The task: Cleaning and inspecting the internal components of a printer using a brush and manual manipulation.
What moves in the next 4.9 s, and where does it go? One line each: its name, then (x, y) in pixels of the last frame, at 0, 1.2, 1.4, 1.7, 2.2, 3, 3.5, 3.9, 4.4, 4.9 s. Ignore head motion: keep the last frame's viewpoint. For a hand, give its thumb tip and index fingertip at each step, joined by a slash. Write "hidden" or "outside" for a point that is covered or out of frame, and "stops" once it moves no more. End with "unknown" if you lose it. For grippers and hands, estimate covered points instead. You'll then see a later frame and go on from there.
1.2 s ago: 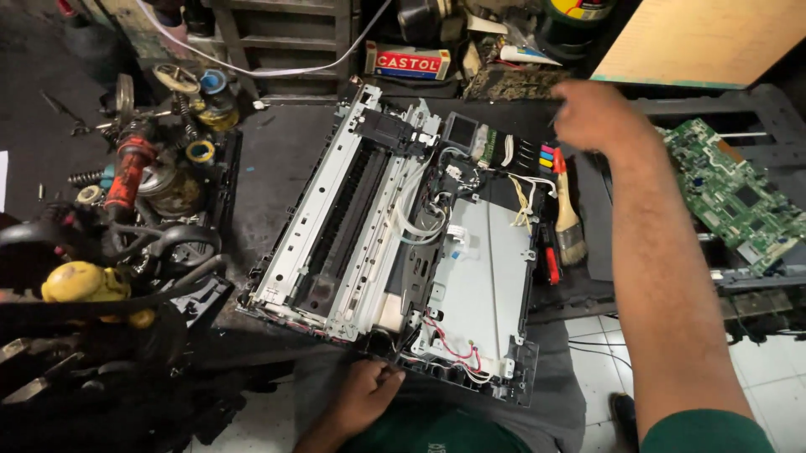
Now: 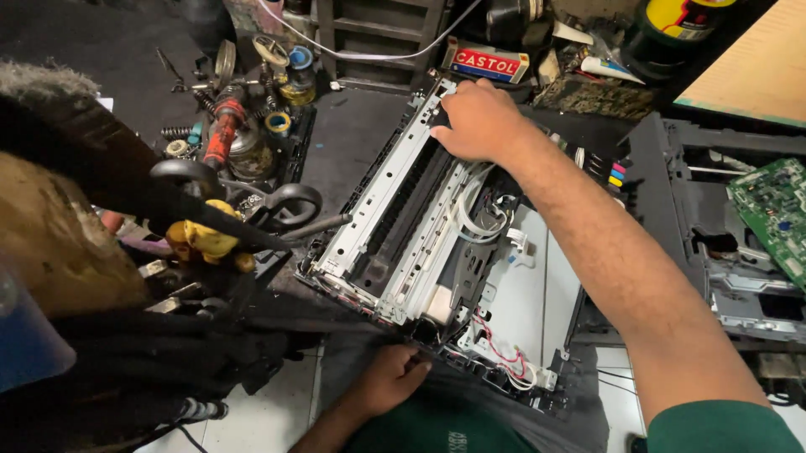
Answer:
thin translucent encoder strip: (544, 283) (540, 273) (543, 270) (542, 261) (611, 224) (544, 212) (508, 234) (466, 166) (407, 206) (403, 194)
black print head carriage: (448, 121) (429, 170) stops
left hand: (431, 364)/(410, 378) (434, 365)/(406, 379) (435, 364)/(407, 378) (433, 361)/(410, 376) (449, 421)/(467, 421) (511, 291)/(511, 298) (497, 281)/(492, 278) (377, 325)/(372, 303) (392, 309)/(375, 302) (398, 303)/(378, 292)
right hand: (433, 128)/(449, 117) (551, 206)/(566, 208) (548, 200)/(559, 209) (553, 197)/(554, 208) (650, 157)/(652, 167) (605, 125)/(586, 122) (484, 268)/(480, 261) (441, 261)/(436, 261) (395, 276)/(390, 276) (393, 266)/(386, 268)

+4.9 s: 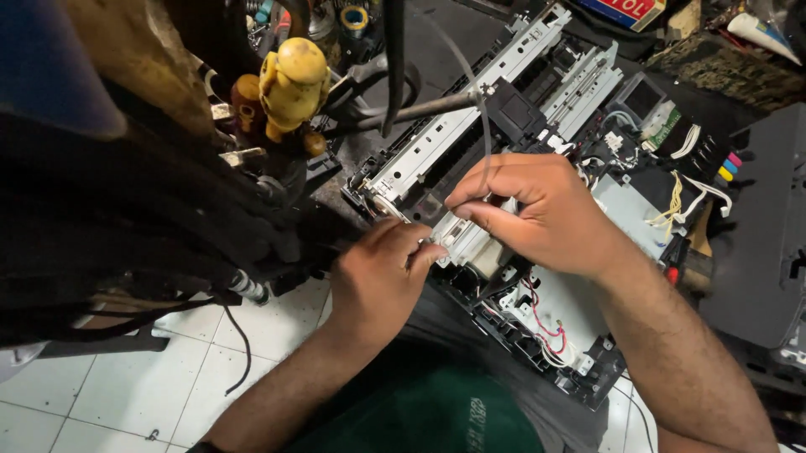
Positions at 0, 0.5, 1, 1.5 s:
thin translucent encoder strip: (486, 128) (489, 130) (493, 130) (548, 154)
right hand: (458, 207)/(450, 207) (456, 207)/(451, 210) (463, 211)/(454, 216) (504, 208)/(498, 204)

